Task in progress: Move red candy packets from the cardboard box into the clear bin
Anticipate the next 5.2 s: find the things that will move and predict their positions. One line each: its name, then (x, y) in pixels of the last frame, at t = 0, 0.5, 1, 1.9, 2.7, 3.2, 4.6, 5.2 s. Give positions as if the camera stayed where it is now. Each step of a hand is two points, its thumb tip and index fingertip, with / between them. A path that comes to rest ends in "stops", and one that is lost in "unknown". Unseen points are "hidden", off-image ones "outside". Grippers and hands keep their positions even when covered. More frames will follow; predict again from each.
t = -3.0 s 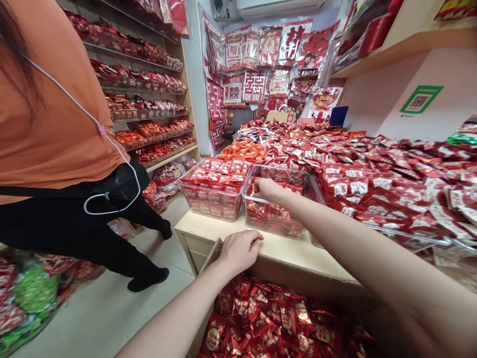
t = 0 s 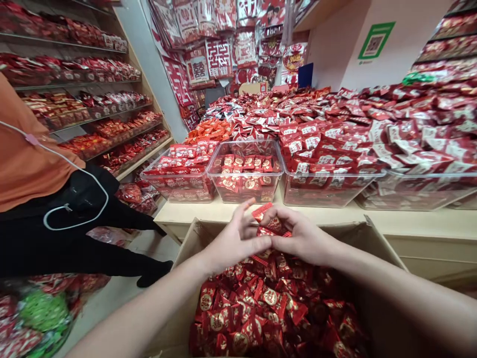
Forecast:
red and gold candy packet: (273, 225) (266, 223) (257, 220) (249, 192) hidden hidden hidden hidden
red and gold candy packet: (261, 214) (239, 216) (227, 218) (229, 223) (235, 221) (222, 212) (260, 161) (263, 167)
left hand: (270, 237)/(260, 204) (256, 227)/(250, 214) (246, 221)/(250, 220) (243, 222)/(253, 233) (247, 220)/(250, 233) (231, 210)/(238, 216) (251, 242)/(256, 240) (250, 250)/(255, 246)
right hand: (267, 239)/(263, 226) (268, 227)/(264, 213) (265, 221)/(266, 220) (264, 196)/(257, 192) (269, 177)/(268, 177) unknown

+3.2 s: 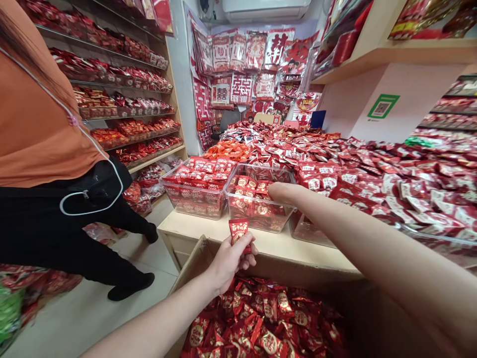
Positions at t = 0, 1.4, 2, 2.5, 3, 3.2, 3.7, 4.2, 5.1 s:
red and gold candy packet: (238, 233) (286, 190) (282, 194) (283, 195) hidden hidden hidden hidden hidden
red and gold candy packet: hidden hidden hidden hidden hidden hidden hidden (272, 303) (278, 268)
left hand: (249, 233)/(253, 241) (265, 271)/(267, 270) (261, 281)/(265, 276) (260, 282)/(262, 275) (259, 320)/(262, 308) (262, 340)/(265, 319) (272, 354)/(267, 326) (256, 323)/(260, 310) (269, 267)/(281, 274)

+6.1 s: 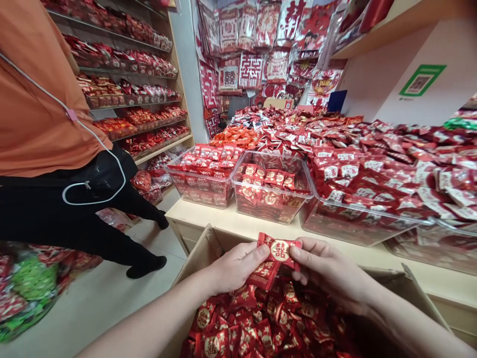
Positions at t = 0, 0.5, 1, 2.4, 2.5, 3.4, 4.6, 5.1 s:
red and gold candy packet: (279, 250) (276, 241) (266, 169) hidden hidden hidden hidden hidden
red and gold candy packet: (264, 273) (264, 275) (269, 285) (275, 235) (270, 233) (273, 226) hidden hidden
red and gold candy packet: hidden hidden hidden (251, 266) (253, 260) (254, 275) (260, 239) (269, 244)
left hand: (269, 247)/(281, 265) (267, 246)/(282, 261) (273, 260)/(279, 274) (265, 240)/(267, 239) (261, 235)/(266, 235) (269, 249)/(263, 242) (254, 239)/(250, 221) (262, 242)/(257, 227)
right hand: (291, 253)/(290, 262) (290, 233)/(291, 242) (269, 167)/(266, 169) (284, 234)/(286, 242) (286, 239)/(282, 240) (290, 212)/(286, 206) (272, 164)/(269, 164) (278, 240)/(284, 250)

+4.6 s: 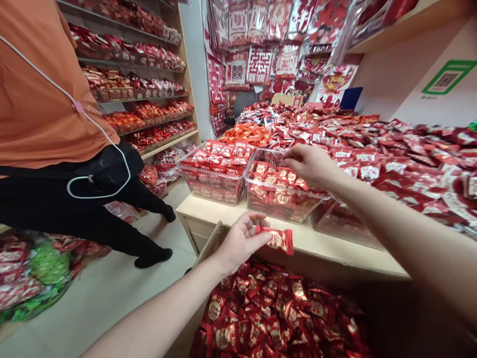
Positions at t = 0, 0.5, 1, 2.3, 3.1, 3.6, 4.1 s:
red and gold candy packet: (277, 239) (286, 244) (300, 174) hidden hidden hidden hidden
red and gold candy packet: hidden hidden hidden hidden hidden (292, 263) (285, 255)
left hand: (270, 238)/(266, 220) (280, 242)/(273, 226) (266, 227)/(266, 223) (270, 260)/(274, 260) (271, 321)/(270, 316) (264, 266)/(279, 261) (285, 259)/(284, 271)
right hand: (289, 164)/(284, 163) (296, 240)/(301, 251) (308, 184)/(314, 185) (292, 181)/(293, 182) (291, 332)/(292, 331) (297, 261)/(302, 262) (289, 265)/(288, 262)

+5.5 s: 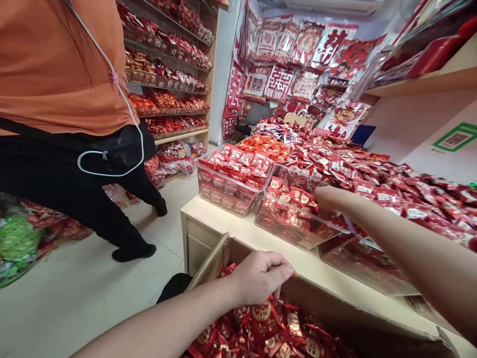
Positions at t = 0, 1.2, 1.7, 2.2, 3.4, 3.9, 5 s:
red and gold candy packet: hidden (293, 272) (302, 189) (279, 191) hidden (285, 204) (277, 179)
left hand: (293, 267)/(297, 280) (296, 261)/(288, 247) (280, 241)/(279, 242) (281, 244)/(280, 247) (281, 248)/(281, 252) (277, 238)/(271, 218) (278, 246)/(276, 228)
right hand: (316, 203)/(315, 205) (305, 272)/(301, 269) (310, 192)/(308, 191) (283, 203)/(280, 205) unknown

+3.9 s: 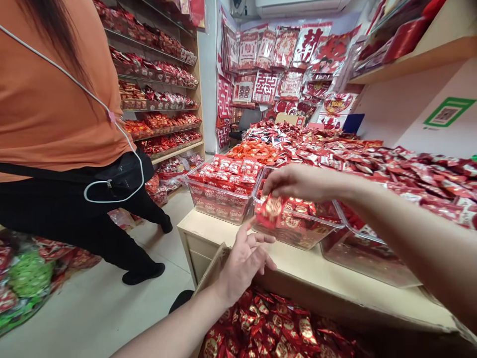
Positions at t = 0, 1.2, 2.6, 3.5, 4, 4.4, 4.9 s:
red and gold candy packet: (271, 209) (269, 182) (275, 185) stops
small pale purple wrapped candy: hidden hidden (290, 309) (290, 309) (290, 309) (290, 309) (283, 299)
left hand: (265, 245)/(261, 224) (270, 252)/(268, 233) outside/(271, 338) outside/(284, 351) outside outside (278, 352)/(276, 337)
right hand: (275, 193)/(265, 195) (268, 182)/(270, 179) outside/(280, 326) outside (306, 327)/(286, 308) (299, 326)/(283, 308) (297, 329)/(281, 313)

